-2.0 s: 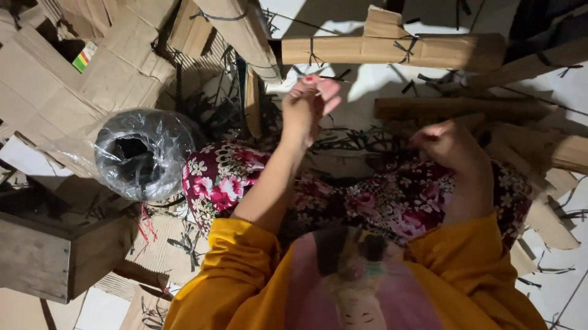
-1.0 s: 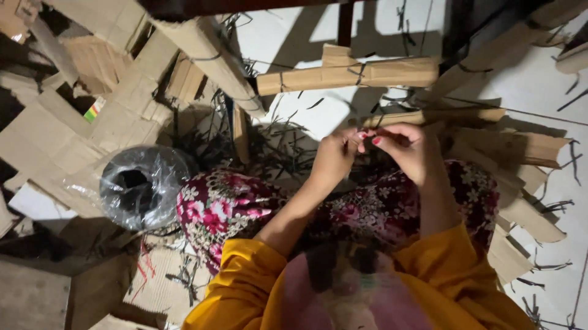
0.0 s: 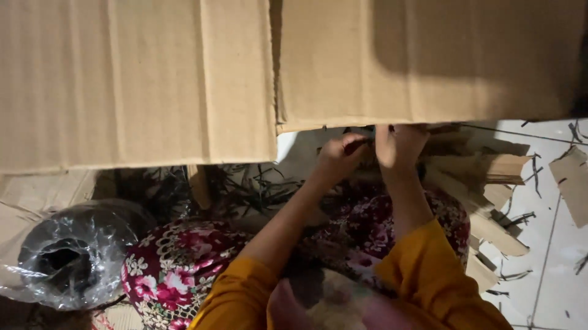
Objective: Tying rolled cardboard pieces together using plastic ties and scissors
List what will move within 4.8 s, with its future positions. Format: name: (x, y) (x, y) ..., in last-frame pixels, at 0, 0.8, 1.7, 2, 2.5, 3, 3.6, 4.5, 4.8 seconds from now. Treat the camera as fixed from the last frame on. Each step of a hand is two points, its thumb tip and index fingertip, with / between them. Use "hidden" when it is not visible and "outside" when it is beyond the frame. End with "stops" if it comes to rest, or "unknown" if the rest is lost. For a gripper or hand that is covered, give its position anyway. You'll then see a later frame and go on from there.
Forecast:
black plastic tie strip: (369, 138) hidden (369, 134) (374, 131) (385, 114) (389, 119) (388, 128) hidden hidden
left hand: (370, 145)/(369, 142) (373, 177)/(366, 170) (363, 139)/(363, 138) (374, 142)/(363, 151) (374, 145)/(374, 139) (382, 149)/(384, 146) (381, 142)/(388, 145) (391, 144)/(372, 135) (391, 137)/(383, 129)
right hand: (375, 108)/(380, 109) (360, 140)/(380, 99) (387, 133)/(376, 100) (395, 126)/(385, 108) (397, 129)/(390, 119) (391, 136)/(390, 130) (403, 131)/(395, 131) (392, 124)/(392, 129) (388, 125)/(389, 130)

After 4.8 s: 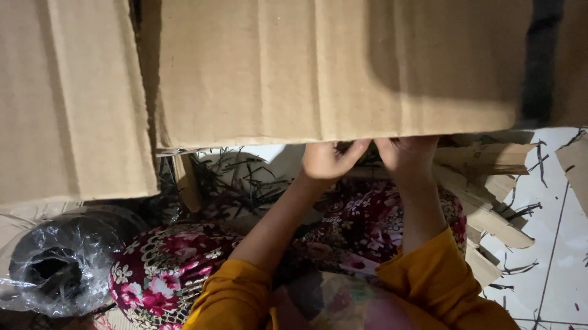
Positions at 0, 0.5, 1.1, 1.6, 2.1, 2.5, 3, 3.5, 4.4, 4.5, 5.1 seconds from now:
black plastic tie strip: hidden hidden hidden (366, 134) (361, 116) (362, 100) (358, 101) stops
left hand: (373, 133)/(365, 125) (356, 131)/(350, 125) (350, 125)/(345, 127) (364, 137)/(366, 126) (352, 138)/(350, 134) (356, 151)/(357, 150) (358, 133)/(353, 115) (353, 107)/(355, 101) (362, 110)/(352, 105) (361, 110)/(353, 105) (364, 117)/(353, 114)
right hand: (375, 118)/(376, 124) (375, 122)/(379, 127) (367, 131)/(366, 127) (370, 130)/(366, 130) (366, 120)/(371, 121) (366, 89)/(368, 93) (358, 87)/(359, 90) (381, 123)/(379, 119) (367, 105)/(378, 105) (364, 103)/(373, 106) (364, 113)/(361, 112)

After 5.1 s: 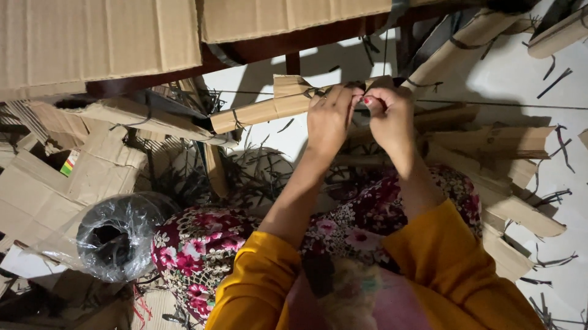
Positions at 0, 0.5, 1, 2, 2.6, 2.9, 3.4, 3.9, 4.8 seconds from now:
black plastic tie strip: (362, 97) (361, 96) (358, 100) hidden hidden (356, 90) (356, 90) (353, 91) (347, 92)
black-handled scissors: hidden hidden hidden hidden (319, 187) (330, 169) (391, 143) (397, 144) (378, 153)
left hand: (363, 95)/(354, 95) (361, 104)/(362, 99) (353, 103)/(346, 100) (292, 199)/(294, 195) (322, 212)/(320, 215) (299, 195)/(301, 196) (341, 125)/(344, 103) (361, 101)/(357, 96) (336, 108)/(337, 107)
right hand: (366, 96)/(363, 96) (370, 95)/(365, 94) (365, 96)/(363, 97) (344, 162)/(345, 159) (339, 183)/(345, 186) (349, 181)/(355, 168) (395, 160)/(390, 174) (403, 179)/(387, 177) (397, 173)/(392, 181)

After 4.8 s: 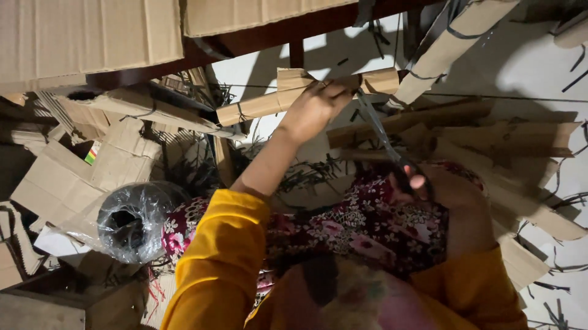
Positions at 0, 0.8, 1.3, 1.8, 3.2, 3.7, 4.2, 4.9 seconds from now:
black-handled scissors: (390, 148) (388, 148) (373, 136) (374, 135) hidden hidden hidden hidden
left hand: (346, 101)/(347, 100) (343, 97)/(345, 97) (347, 93)/(343, 95) (342, 95)/(338, 100) (302, 213)/(308, 209) (301, 216)/(310, 215) (276, 198)/(284, 196) (268, 194)/(279, 198)
right hand: (408, 169)/(404, 178) (429, 163)/(404, 167) (405, 162)/(393, 156) (389, 140)/(380, 168) (328, 188)/(331, 179) (264, 183)/(263, 180) (201, 183)/(194, 180) (208, 174)/(202, 169)

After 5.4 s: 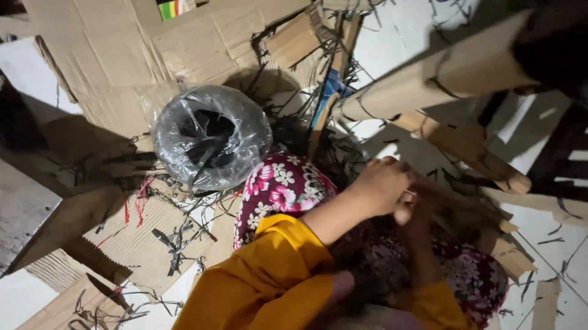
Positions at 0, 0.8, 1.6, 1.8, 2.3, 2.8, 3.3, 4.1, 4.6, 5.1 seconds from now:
black plastic tie strip: (351, 157) (455, 219) (443, 227) (455, 224) (461, 234) (450, 225) (451, 225) (457, 230) (435, 239) (426, 237)
left hand: (410, 196)/(407, 187) (453, 227)/(452, 225) (447, 228)/(443, 228) (454, 235)/(454, 222) (465, 235)/(467, 241) (455, 230)/(456, 233) (452, 236)/(456, 230) (457, 237)/(462, 232) (444, 203)/(448, 198) (424, 235)/(421, 227)
right hand: (374, 175)/(379, 174) (446, 226)/(448, 223) (443, 227)/(449, 226) (444, 227)/(455, 227) (456, 236)/(459, 232) (446, 226)/(449, 225) (442, 227)/(449, 226) (455, 232)/(459, 229) (474, 240)/(469, 237) (432, 252)/(432, 248)

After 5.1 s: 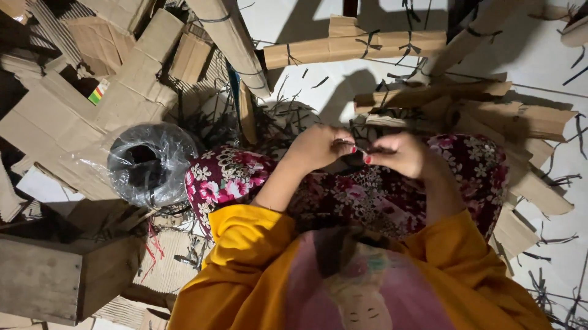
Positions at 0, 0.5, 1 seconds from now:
black plastic tie strip: (359, 148) (360, 141) (367, 122)
left hand: (355, 148)/(354, 142) (326, 146)/(321, 143) (348, 152)/(352, 148)
right hand: (368, 158)/(371, 155) (394, 129)/(391, 124) (375, 142)/(379, 129)

